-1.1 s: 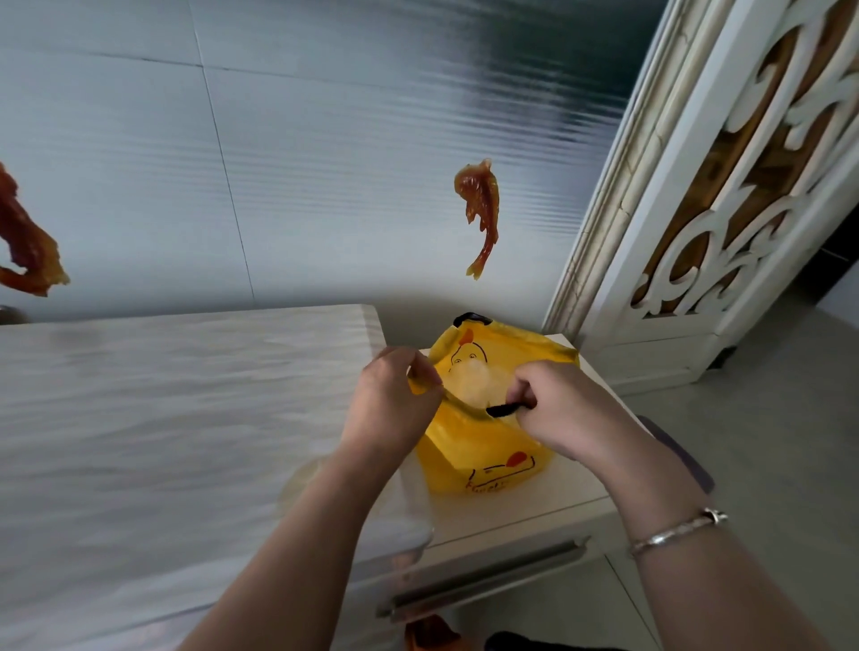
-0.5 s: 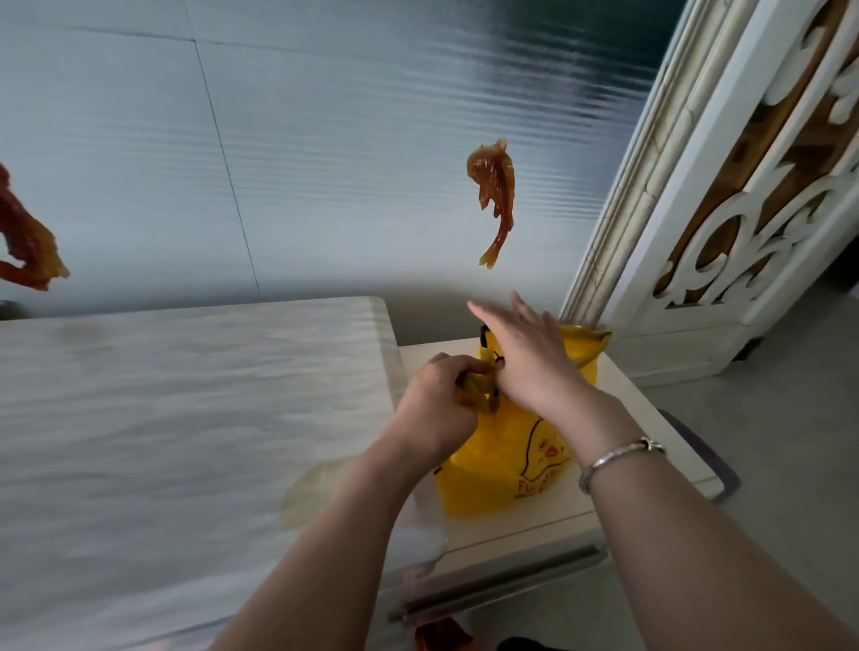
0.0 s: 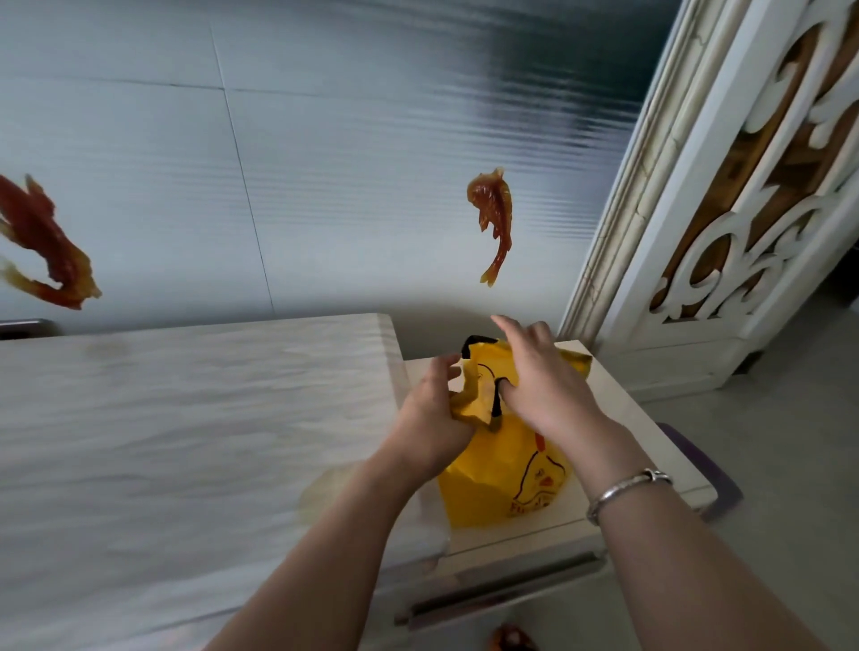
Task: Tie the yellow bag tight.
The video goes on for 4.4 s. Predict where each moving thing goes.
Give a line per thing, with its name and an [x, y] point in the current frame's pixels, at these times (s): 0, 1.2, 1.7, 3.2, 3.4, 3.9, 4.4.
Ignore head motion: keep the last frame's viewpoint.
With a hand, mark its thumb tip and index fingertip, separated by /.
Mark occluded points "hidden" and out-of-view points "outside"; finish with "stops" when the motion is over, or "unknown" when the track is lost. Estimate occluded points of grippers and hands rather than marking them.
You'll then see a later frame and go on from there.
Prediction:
yellow drawstring bag with chick print: [507, 443] [532, 444] [529, 464] [545, 510] [551, 526] [531, 518] [532, 465]
left hand: [478, 424]/[466, 352] [511, 413]/[494, 401] [530, 398]/[515, 345] [512, 341]/[533, 360] [543, 392]/[547, 402] [510, 343]/[524, 380] [518, 374]/[525, 378]
right hand: [502, 378]/[494, 306] [526, 312]/[523, 310] [494, 297]/[483, 302] [606, 307]/[595, 295] [565, 321]/[545, 310] [534, 336]/[533, 346] [540, 347]/[529, 352]

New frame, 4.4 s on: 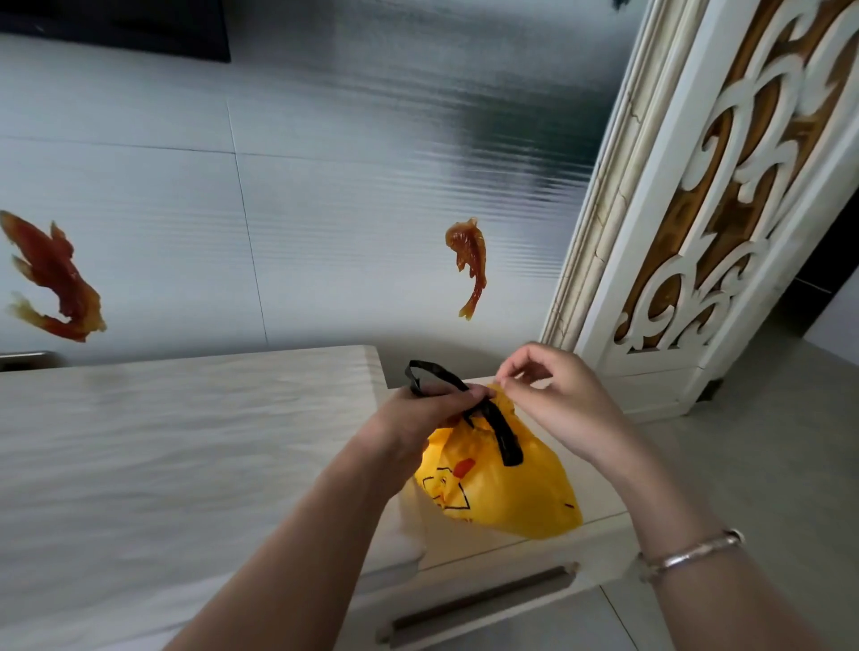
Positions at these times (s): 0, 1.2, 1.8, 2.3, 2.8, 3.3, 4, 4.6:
yellow drawstring bag with chick print: [494, 474] [473, 516] [469, 514] [449, 499] [447, 497] [435, 429] [387, 406] [338, 375]
left hand: [483, 397]/[490, 400] [469, 391]/[475, 383] [465, 385]/[463, 376] [455, 370]/[453, 364] [463, 374]/[464, 364] [432, 313]/[456, 338] [311, 309]/[338, 339] [318, 401]/[278, 342]
right hand: [500, 374]/[491, 378] [481, 402]/[465, 389] [484, 389]/[476, 392] [475, 370]/[467, 357] [485, 349]/[475, 354] [498, 312]/[482, 311] [461, 320]/[451, 313] [349, 349]/[386, 322]

